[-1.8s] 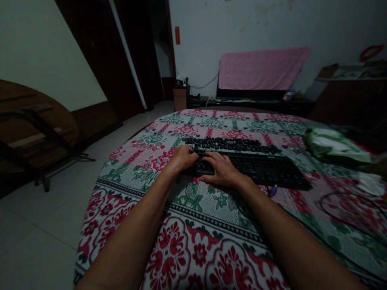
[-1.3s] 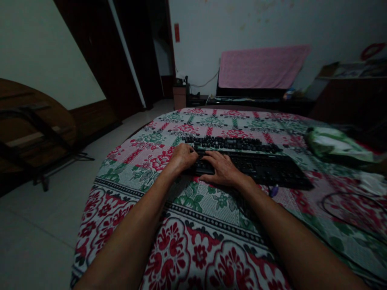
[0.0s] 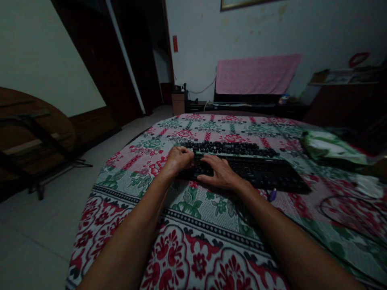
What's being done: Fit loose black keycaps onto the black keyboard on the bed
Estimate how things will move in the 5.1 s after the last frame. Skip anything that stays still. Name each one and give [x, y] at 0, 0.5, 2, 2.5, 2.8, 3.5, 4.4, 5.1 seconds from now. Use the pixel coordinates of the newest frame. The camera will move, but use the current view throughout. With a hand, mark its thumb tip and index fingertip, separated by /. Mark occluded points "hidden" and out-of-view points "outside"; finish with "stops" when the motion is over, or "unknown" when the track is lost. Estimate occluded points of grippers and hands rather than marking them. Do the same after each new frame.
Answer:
small keycap puller: [193, 156] [198, 155] [192, 150] [183, 148] stops
black keycap: hidden [203, 160] [211, 157] [210, 153] [201, 148] [198, 151] [204, 154] [199, 152]
left hand: [193, 155]/[194, 156] [200, 155]/[199, 151] [193, 144]/[191, 145] [183, 141]/[182, 144] [184, 142]/[183, 146] [184, 142]/[183, 146] stops
right hand: [200, 178]/[200, 161] [204, 164]/[203, 162] [212, 161]/[209, 155] [211, 156]/[208, 151] [204, 151]/[200, 147] [200, 152]/[198, 150] [205, 154]/[204, 157] [200, 153]/[202, 156]

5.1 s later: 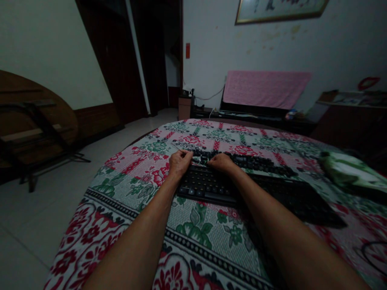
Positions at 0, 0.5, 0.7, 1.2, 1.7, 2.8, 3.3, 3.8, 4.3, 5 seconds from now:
left hand: [192, 152]/[191, 154] [192, 153]/[191, 155] [192, 152]/[191, 155] [202, 155]/[198, 158] [207, 158]/[202, 162] [201, 167]/[198, 167] [205, 171]/[201, 172] stops
right hand: [209, 163]/[211, 167] [210, 160]/[210, 163] [210, 160]/[210, 163] [221, 177]/[221, 166] [229, 213]/[222, 171] unknown

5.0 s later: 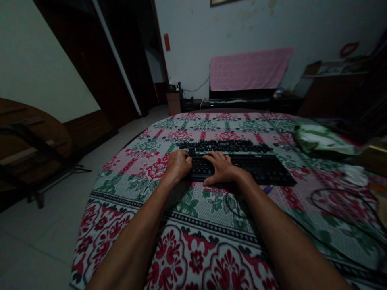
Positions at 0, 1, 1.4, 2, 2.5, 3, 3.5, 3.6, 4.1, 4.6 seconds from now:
small keycap puller: hidden [191, 152] [194, 152] [184, 148] stops
black keycap: hidden [195, 160] [199, 159] [203, 151] [198, 151] stops
left hand: [189, 158]/[188, 159] [191, 149]/[192, 152] [196, 148]/[195, 150] [184, 144]/[183, 146] stops
right hand: [205, 186]/[203, 158] [198, 165]/[197, 164] [201, 164]/[199, 162] [204, 153]/[203, 151] [200, 152]/[199, 151] stops

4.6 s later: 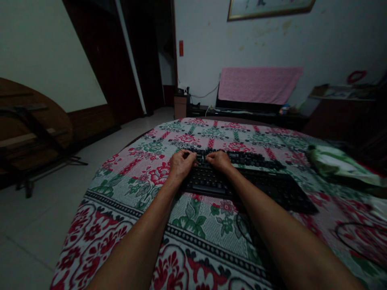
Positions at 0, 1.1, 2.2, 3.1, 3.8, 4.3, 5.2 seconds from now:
small keycap puller: [193, 156] [194, 160] [199, 164] [199, 158] [203, 160] [209, 162] [197, 155]
black keycap: hidden hidden hidden hidden [207, 171] [214, 169] [212, 158]
left hand: [195, 153]/[194, 155] [201, 162]/[199, 165] [203, 166]/[201, 167] [203, 160]/[202, 162] [204, 158]/[204, 163] [213, 155]/[211, 157] [199, 150]/[197, 152]
right hand: [207, 158]/[206, 159] [225, 205]/[219, 168] [218, 201]/[216, 169] [219, 203]/[216, 170] [210, 177]/[208, 175] [214, 174]/[215, 171] [215, 158]/[212, 158]

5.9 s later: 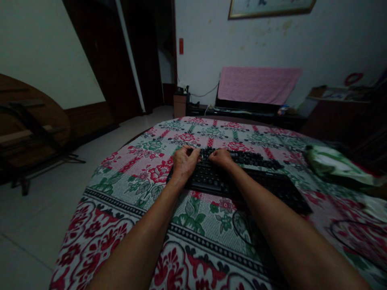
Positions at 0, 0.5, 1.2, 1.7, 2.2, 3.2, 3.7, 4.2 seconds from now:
small keycap puller: [196, 153] [197, 153] [197, 153] [196, 153] [196, 155] [189, 155] [195, 160] [198, 163]
left hand: [199, 148]/[197, 151] [200, 149]/[197, 151] [199, 150]/[198, 152] [199, 150]/[198, 152] [202, 154]/[200, 157] [195, 155]/[192, 157] [200, 164]/[198, 165] [203, 166]/[199, 165]
right hand: [212, 157]/[211, 160] [211, 156]/[211, 159] [212, 156]/[210, 158] [216, 153]/[214, 155] [220, 159]/[217, 159] [223, 164]/[220, 165] [223, 171]/[221, 168] [222, 173]/[221, 169]

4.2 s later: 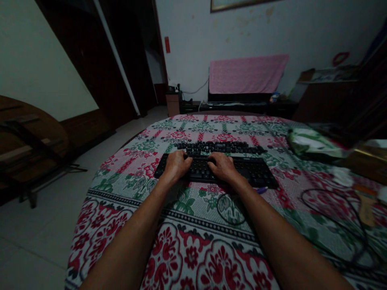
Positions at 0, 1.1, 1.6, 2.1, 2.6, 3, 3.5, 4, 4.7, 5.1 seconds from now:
small keycap puller: [186, 156] [182, 156] [183, 151] [192, 155] [186, 148] [182, 148] [184, 148] [185, 148] [185, 148] [185, 151]
black keycap: hidden hidden hidden [196, 161] [207, 155] [204, 149] [203, 151] [203, 151] [203, 151] hidden
left hand: [190, 158]/[188, 158] [185, 157]/[185, 159] [188, 152]/[188, 155] [195, 151]/[193, 153] [190, 144]/[188, 146] [186, 143]/[185, 146] [188, 144]/[187, 147] [189, 145]/[188, 148] [188, 145]/[187, 148] [189, 150]/[188, 154]
right hand: [209, 163]/[209, 160] [210, 163]/[209, 160] [201, 165]/[200, 159] [196, 164]/[199, 166] [207, 158]/[206, 157] [205, 149]/[204, 149] [206, 149]/[205, 151] [205, 149]/[205, 152] [206, 149]/[205, 152] [207, 152]/[205, 150]

